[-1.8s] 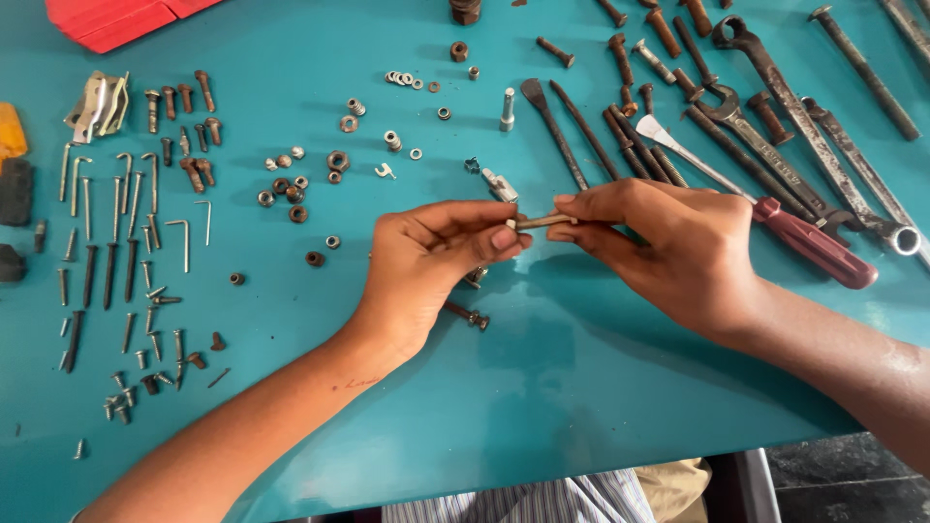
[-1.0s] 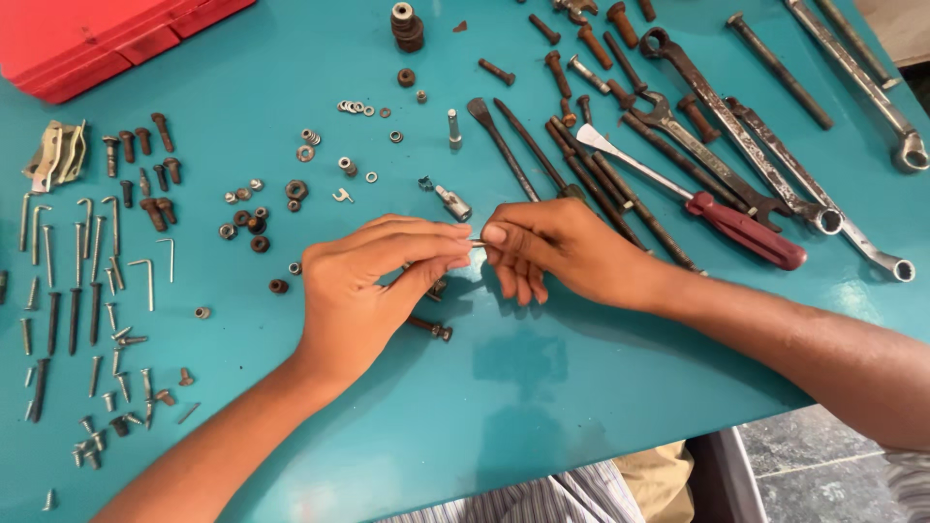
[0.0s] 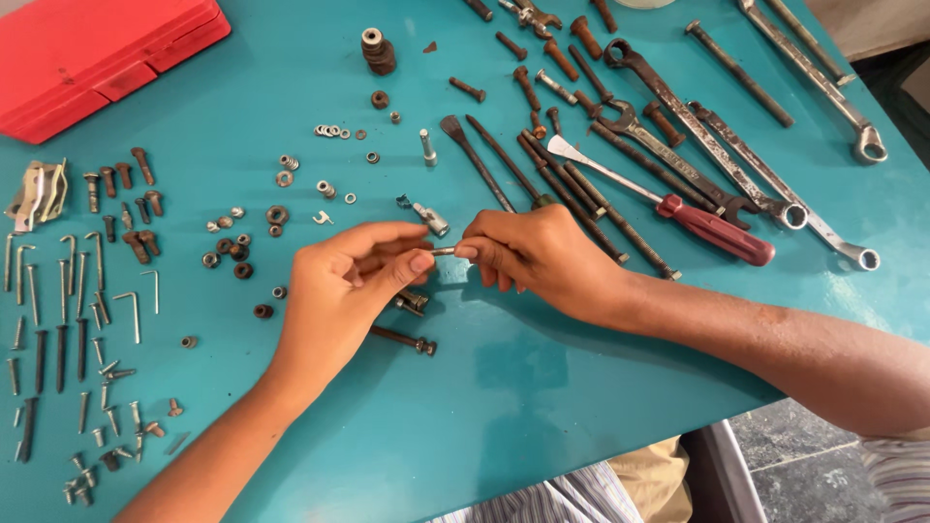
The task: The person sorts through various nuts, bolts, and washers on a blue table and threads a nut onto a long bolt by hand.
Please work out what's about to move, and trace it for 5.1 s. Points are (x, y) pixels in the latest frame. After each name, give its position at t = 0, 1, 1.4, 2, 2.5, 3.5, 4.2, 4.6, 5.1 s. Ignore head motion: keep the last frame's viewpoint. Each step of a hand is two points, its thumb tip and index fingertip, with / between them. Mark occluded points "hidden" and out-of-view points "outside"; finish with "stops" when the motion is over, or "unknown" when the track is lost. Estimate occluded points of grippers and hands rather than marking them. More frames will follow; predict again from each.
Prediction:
long metal hex bolt: (445, 251) (441, 308) (428, 302) (452, 325) (443, 320) (439, 321) (427, 308) (436, 319) (437, 315)
left hand: (424, 263)/(426, 237) (412, 330)/(414, 308) (398, 323)/(403, 305) (416, 339)/(423, 318) (409, 333)/(414, 311) (409, 335)/(414, 313) (400, 324)/(404, 303) (407, 332)/(410, 308) (404, 331)/(408, 311)
right hand: (467, 251)/(465, 253) (486, 295)/(465, 263) (480, 333)/(441, 268) (475, 365)/(444, 308) (470, 348)/(460, 300) (477, 336)/(467, 312) (485, 310)/(458, 280) (476, 330)/(461, 312) (473, 329)/(458, 308)

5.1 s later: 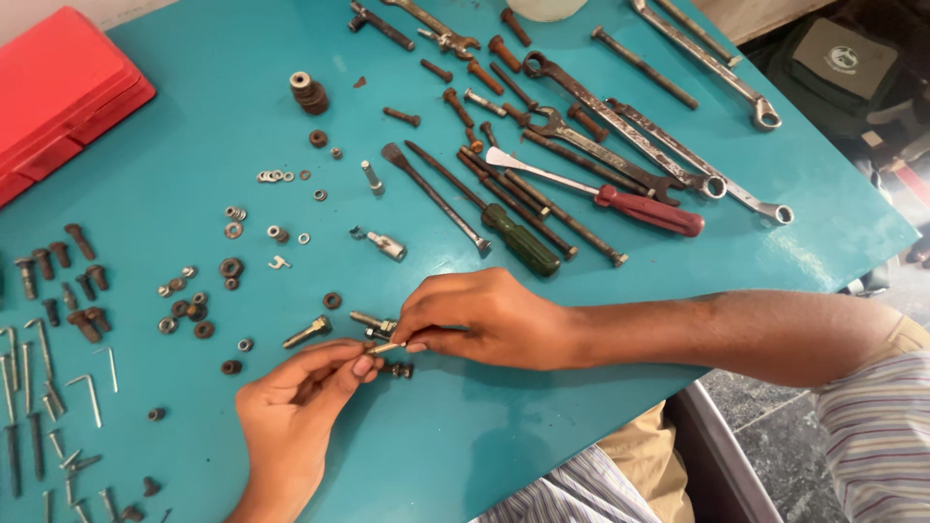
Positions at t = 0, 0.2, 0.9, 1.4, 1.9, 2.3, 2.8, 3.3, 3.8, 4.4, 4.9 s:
long metal hex bolt: (387, 347) (384, 347) (382, 348) (380, 350) (370, 340) (369, 335) (368, 340) (381, 354) (410, 364) (386, 362) (386, 364)
left hand: (358, 368)/(360, 347) (358, 367)/(357, 348) (358, 363)/(353, 342) (357, 363)/(352, 344) (346, 358)/(339, 338) (345, 355)/(338, 335) (345, 356)/(338, 337) (362, 369)/(356, 352) (377, 384)/(375, 366) (366, 375)/(366, 359) (367, 374)/(367, 357)
right hand: (419, 356)/(401, 338) (420, 354)/(400, 338) (423, 355)/(401, 341) (424, 358)/(401, 346) (439, 265)/(426, 181) (546, 81)/(556, 30) (435, 296)/(421, 279) (437, 370)/(394, 359) (424, 396)/(421, 340) (430, 376)/(408, 348) (431, 370)/(409, 358)

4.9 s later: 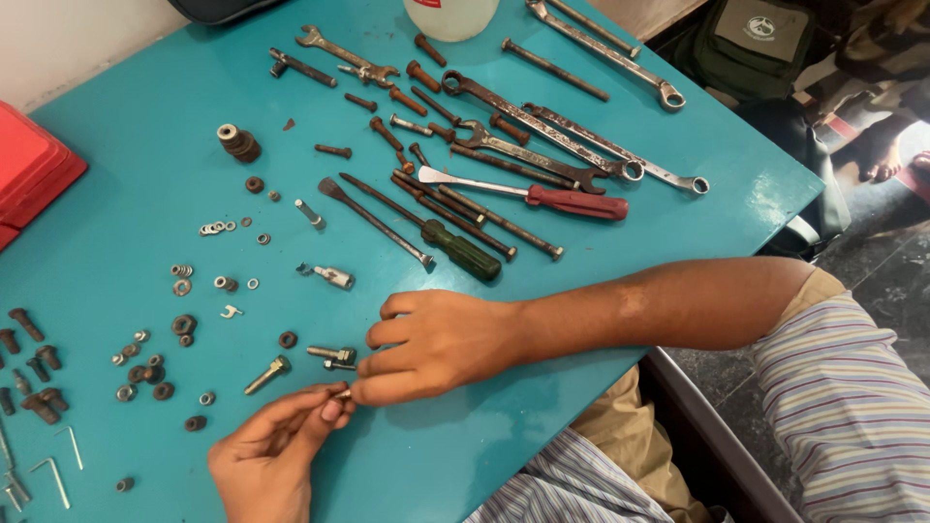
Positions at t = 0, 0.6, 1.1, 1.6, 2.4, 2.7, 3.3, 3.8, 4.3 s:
right hand: (385, 392)/(359, 384) (376, 398)/(363, 368) (371, 403)/(380, 362) (372, 401)/(363, 365) (367, 402)/(346, 374) (368, 406)/(359, 369) (366, 398)/(351, 368) (366, 399)/(353, 371) (375, 418)/(354, 367)

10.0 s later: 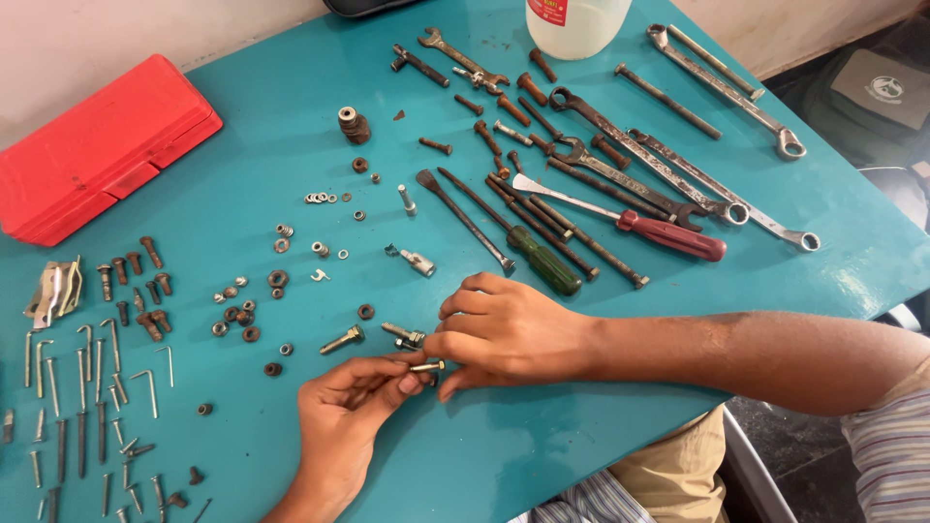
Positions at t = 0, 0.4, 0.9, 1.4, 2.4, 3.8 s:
right hand: (445, 394)/(434, 350) (447, 375)/(432, 348) (444, 381)/(439, 352) (443, 373)/(433, 351) (445, 371)/(431, 349) (453, 374)/(433, 348)

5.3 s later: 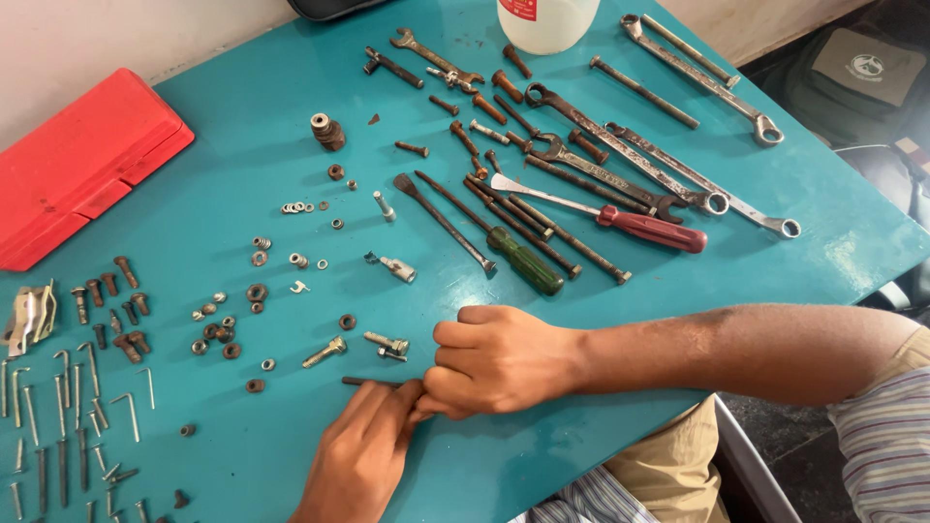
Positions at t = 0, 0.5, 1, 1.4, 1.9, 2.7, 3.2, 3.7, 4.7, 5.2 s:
long metal hex bolt: hidden hidden (436, 370) (429, 382) (438, 396) hidden hidden hidden (400, 379) (403, 376)
small hex nut: hidden hidden (426, 376) (423, 384) (430, 398) hidden hidden hidden (398, 381) (397, 377)
left hand: (417, 401)/(415, 376) (413, 386)/(402, 370) (424, 389)/(412, 367) (420, 391)/(414, 367) (428, 413)/(424, 386) (412, 391)/(394, 384) (397, 410)/(403, 383) (405, 397)/(395, 364) (406, 387)/(391, 359) (407, 387)/(393, 352)
right hand: (424, 401)/(465, 376) (424, 386)/(446, 375) (442, 343)/(481, 368) (441, 376)/(469, 375) (443, 427)/(468, 387) (421, 406)/(450, 378) (423, 427)/(451, 392) (414, 382)/(434, 368) (422, 378)/(431, 371) (427, 361)/(448, 373)

